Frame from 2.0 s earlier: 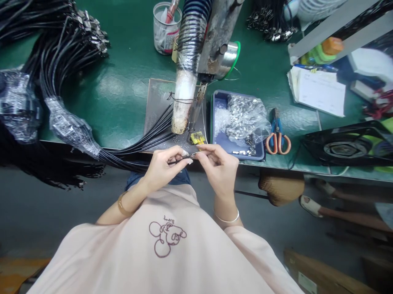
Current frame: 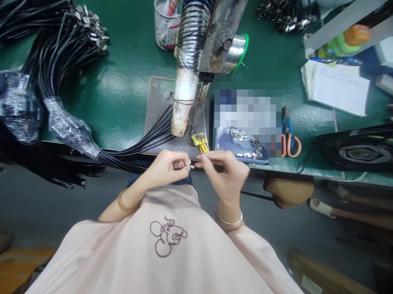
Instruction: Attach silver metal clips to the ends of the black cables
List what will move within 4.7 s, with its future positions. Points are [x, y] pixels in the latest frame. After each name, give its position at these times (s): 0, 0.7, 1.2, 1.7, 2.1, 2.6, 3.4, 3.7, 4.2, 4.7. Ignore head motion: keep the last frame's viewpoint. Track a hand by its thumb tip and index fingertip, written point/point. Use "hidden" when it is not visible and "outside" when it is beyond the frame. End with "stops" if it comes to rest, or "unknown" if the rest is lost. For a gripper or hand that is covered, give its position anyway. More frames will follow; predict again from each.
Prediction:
black cable: [178, 164] [158, 137] hidden hidden hidden hidden hidden hidden hidden hidden
black cable: hidden hidden [173, 186] [168, 153] [172, 158] [175, 163] [168, 157] [170, 155] [170, 151] [170, 149]
silver metal clip: hidden hidden hidden [226, 158] [191, 153] [191, 155] [185, 156] [188, 153] [188, 149] [188, 146]
left hand: [185, 169]/[184, 173] [168, 136]/[171, 143] [189, 195]/[188, 200] [186, 156]/[181, 153] [192, 160]/[187, 159] [189, 159]/[191, 163] [190, 160]/[184, 160] [189, 156]/[184, 158] [190, 152]/[187, 154] [188, 147]/[186, 150]
right hand: [203, 156]/[202, 161] [241, 141]/[243, 144] [244, 143]/[246, 146] [230, 152]/[235, 159] [192, 154]/[189, 157] [195, 158]/[192, 161] [199, 158]/[195, 159] [197, 155]/[196, 157] [192, 155]/[189, 159] [192, 149]/[187, 152]

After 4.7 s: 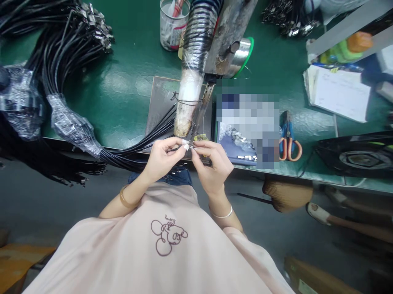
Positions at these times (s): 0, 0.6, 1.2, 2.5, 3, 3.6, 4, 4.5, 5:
black cable: hidden hidden hidden hidden hidden hidden [179, 175] [173, 163] [175, 160]
left hand: [191, 148]/[188, 150] [190, 149]/[189, 150] [191, 148]/[189, 151] [188, 150]/[188, 152] [190, 150]/[189, 152] [191, 155]/[192, 160] [193, 176]/[199, 178] [193, 167]/[186, 169] [189, 157]/[184, 162]
right hand: [194, 150]/[189, 153] [194, 149]/[190, 152] [194, 149]/[191, 154] [194, 150]/[192, 154] [195, 152]/[195, 159] [202, 154]/[200, 157] [232, 137]/[230, 141] [233, 141]/[233, 145] [201, 153]/[201, 153]

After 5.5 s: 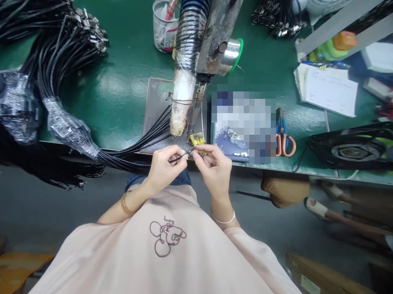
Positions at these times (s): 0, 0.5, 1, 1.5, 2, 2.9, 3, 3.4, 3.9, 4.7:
black cable: [175, 161] [173, 163] [174, 163] [175, 163] [175, 163] [170, 156] [170, 155] [171, 149] [170, 150] hidden
left hand: [184, 156]/[181, 162] [184, 158]/[181, 164] [184, 159]/[179, 165] [184, 160]/[179, 165] [183, 160]/[178, 167] [184, 157]/[186, 157] [183, 154]/[185, 155] [185, 149]/[185, 149] [185, 148]/[184, 151] [179, 161]/[181, 162]
right hand: [194, 153]/[192, 150] [200, 154]/[198, 147] [195, 155]/[191, 151] [195, 155]/[191, 151] [194, 156]/[189, 152] [216, 155]/[213, 150] [214, 153]/[215, 149] [192, 151]/[191, 155] [190, 153]/[191, 160] [244, 144]/[246, 148]

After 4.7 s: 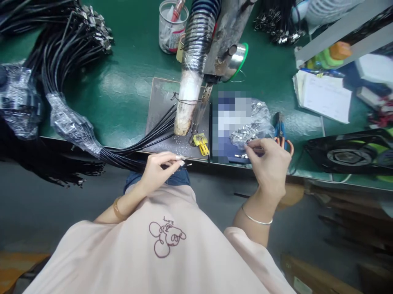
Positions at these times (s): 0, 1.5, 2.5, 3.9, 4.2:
black cable: [169, 165] [171, 153] [175, 159] [174, 157] [174, 154]
silver metal clip: hidden [228, 156] [192, 154] stops
left hand: [182, 161]/[183, 162] [191, 154]/[185, 153] [197, 161]/[186, 169] [194, 155]/[187, 162] [192, 156]/[186, 156]
right hand: [245, 145]/[247, 150] [232, 149]/[234, 154] [194, 155]/[191, 158] [202, 152]/[198, 154] [196, 159]/[196, 160]

